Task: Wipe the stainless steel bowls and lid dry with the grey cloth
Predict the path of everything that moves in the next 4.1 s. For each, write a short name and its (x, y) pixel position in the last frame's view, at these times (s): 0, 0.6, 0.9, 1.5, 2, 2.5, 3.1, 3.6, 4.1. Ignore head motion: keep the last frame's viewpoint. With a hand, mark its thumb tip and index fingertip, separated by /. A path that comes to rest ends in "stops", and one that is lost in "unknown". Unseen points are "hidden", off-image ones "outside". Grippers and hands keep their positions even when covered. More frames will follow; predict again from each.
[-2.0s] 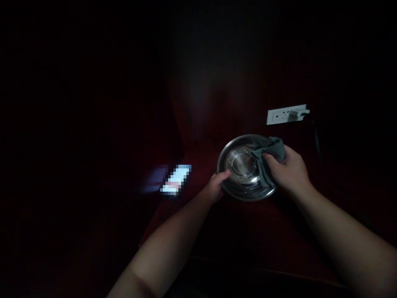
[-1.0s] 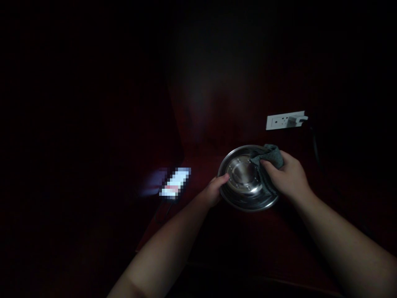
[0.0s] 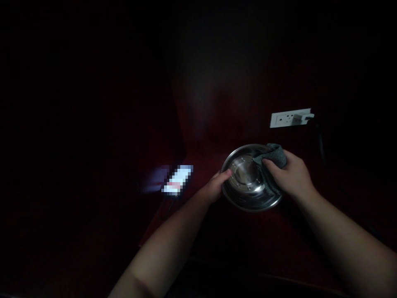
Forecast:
stainless steel bowl: (252, 177) (257, 169) (256, 170) (255, 170) (254, 173) (253, 175) (251, 171) (249, 174) (254, 179)
left hand: (232, 170)/(242, 170) (227, 172)/(244, 167) (228, 171)/(250, 172) (224, 165)/(241, 170) (223, 164)/(242, 171) (222, 163)/(242, 173) (224, 171)/(235, 163) (223, 167)/(239, 166) (229, 170)/(240, 168)
right hand: (264, 160)/(265, 157) (270, 155)/(272, 152) (268, 157)/(270, 155) (268, 159)/(272, 157) (268, 160)/(275, 162) (268, 160)/(276, 163) (265, 159)/(268, 158) (261, 163)/(263, 159) (263, 163)/(267, 161)

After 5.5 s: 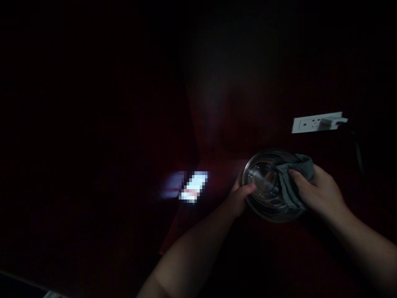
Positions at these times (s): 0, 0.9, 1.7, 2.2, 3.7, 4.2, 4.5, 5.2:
stainless steel bowl: (275, 185) (276, 191) (278, 195) (278, 207) (274, 191) (272, 186) (271, 186) (272, 193)
left hand: (256, 187)/(255, 170) (248, 182)/(259, 177) (253, 186)/(263, 188) (250, 185)/(261, 195) (245, 177)/(259, 174) (247, 180)/(260, 182) (243, 177)/(259, 184) (241, 175)/(259, 185)
right hand: (289, 172)/(289, 169) (292, 170)/(290, 167) (284, 173)/(286, 168) (282, 178)/(284, 178) (284, 174)/(286, 169) (285, 174)/(288, 169) (284, 175)/(287, 169) (284, 175)/(284, 171)

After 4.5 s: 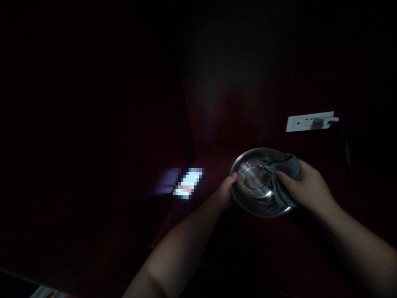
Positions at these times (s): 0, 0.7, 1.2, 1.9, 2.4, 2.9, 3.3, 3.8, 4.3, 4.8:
grey cloth: (283, 174) (281, 174) (285, 170) (284, 171) (283, 170) (288, 169) (291, 169) (290, 169) (284, 171) (285, 170)
left hand: (236, 173)/(252, 180) (234, 171)/(252, 181) (230, 166)/(248, 166) (239, 174)/(252, 179) (240, 176)/(251, 180) (241, 176)/(251, 180) (241, 176)/(252, 177) (239, 174)/(250, 180) (241, 173)/(253, 181) (238, 170)/(253, 174)
right hand: (276, 172)/(279, 165) (275, 171)/(276, 168) (282, 168)/(282, 163) (278, 168)/(280, 164) (280, 167)/(279, 163) (285, 165)/(282, 163) (290, 163)/(284, 161) (288, 162)/(283, 159) (279, 169)/(283, 167) (282, 167)/(287, 167)

